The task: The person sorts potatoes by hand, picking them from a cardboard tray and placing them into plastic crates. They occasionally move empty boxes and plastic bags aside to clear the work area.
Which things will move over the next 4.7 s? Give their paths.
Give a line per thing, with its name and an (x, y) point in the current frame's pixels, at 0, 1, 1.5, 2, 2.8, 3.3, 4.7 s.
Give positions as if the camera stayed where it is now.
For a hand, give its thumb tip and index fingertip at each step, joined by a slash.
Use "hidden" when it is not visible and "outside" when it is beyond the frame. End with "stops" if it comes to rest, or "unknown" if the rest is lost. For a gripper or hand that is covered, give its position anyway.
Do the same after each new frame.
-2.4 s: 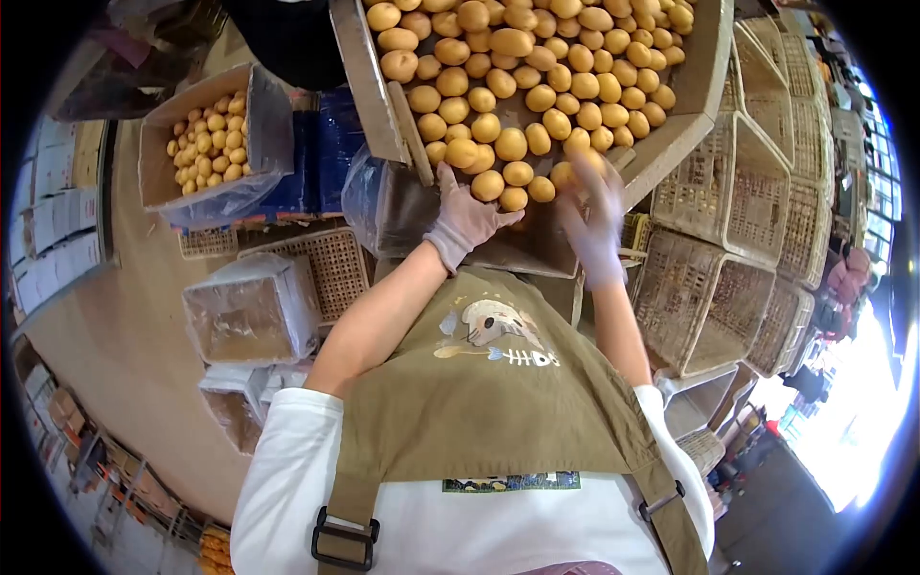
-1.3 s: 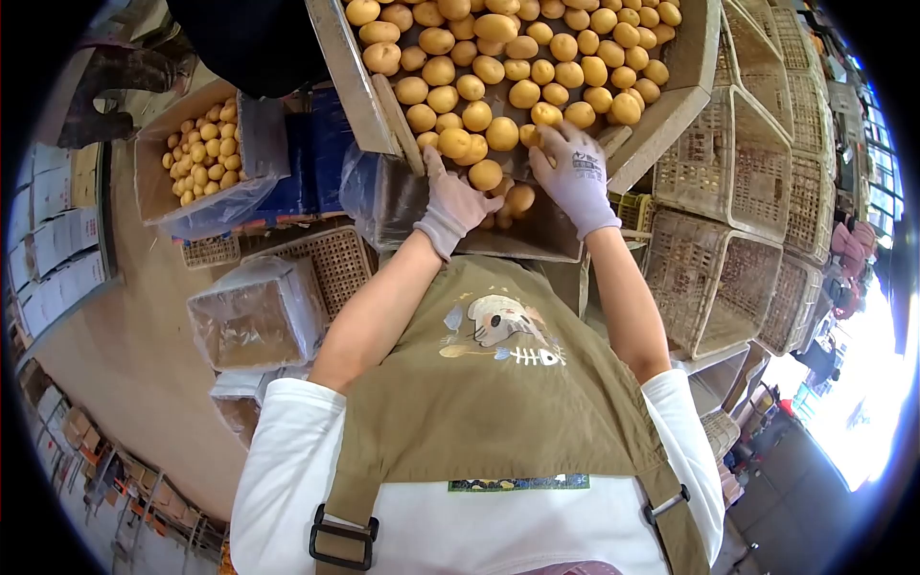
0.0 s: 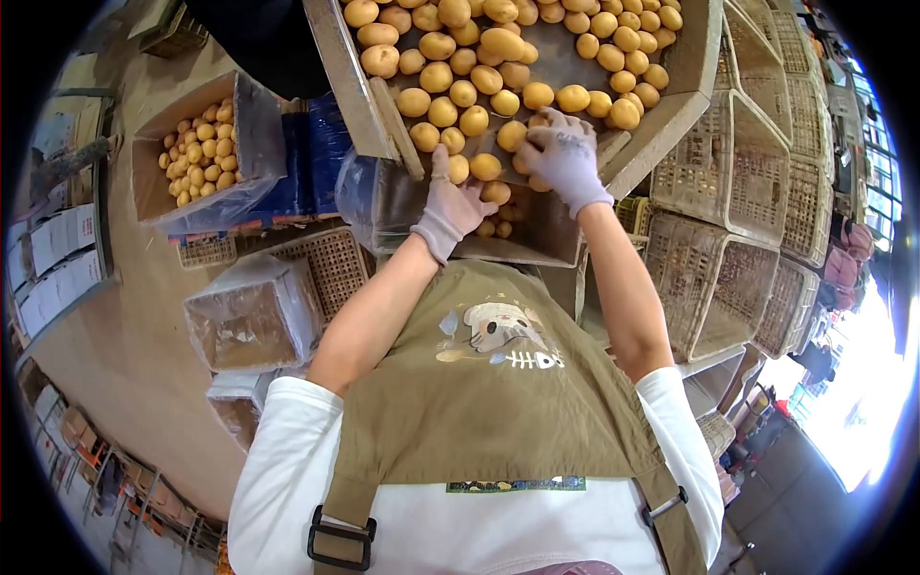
large round yellow potato: hidden hidden hidden hidden (483, 124) (474, 140) hidden
left hand: (440, 147)/(476, 147) (446, 151)/(498, 143) (454, 151)/(495, 143) (434, 155)/(476, 154) (452, 162)/(481, 152) (428, 153)/(473, 152) (448, 154)/(462, 156)
right hand: (523, 136)/(529, 133) (542, 112)/(551, 89) (538, 172)/(541, 137) (502, 153)/(489, 121) (488, 158)/(496, 150) (469, 165)/(474, 123) (539, 138)/(545, 114)

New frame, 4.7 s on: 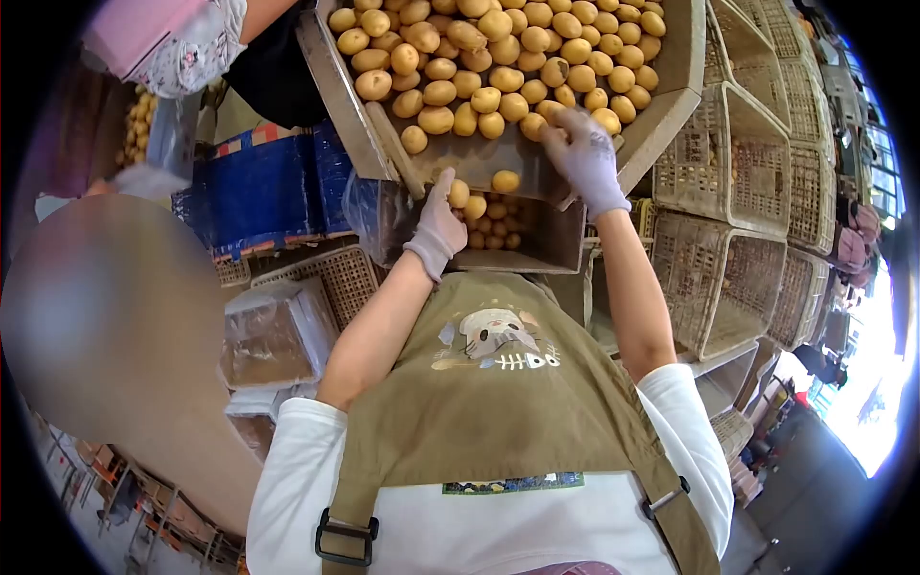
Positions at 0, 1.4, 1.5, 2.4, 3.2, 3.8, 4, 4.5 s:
blemished yellow potato: hidden hidden hidden (495, 172) (582, 173) hidden hidden hidden
oval yellow potato: hidden hidden hidden hidden (461, 184) (472, 201) (458, 199) hidden
left hand: (446, 170)/(461, 171) (425, 160)/(468, 154) (414, 161)/(463, 156) (417, 158)/(464, 148) (423, 157)/(476, 153) (449, 176)/(467, 168) (440, 174)/(459, 165) (434, 167)/(479, 166)
right hand: (532, 149)/(537, 125) (482, 112)/(469, 89) (450, 97)/(434, 79) (417, 45)/(433, 17) (625, 172)/(589, 168) (522, 195)/(527, 168) (521, 175)/(527, 155) (520, 117)/(522, 91)

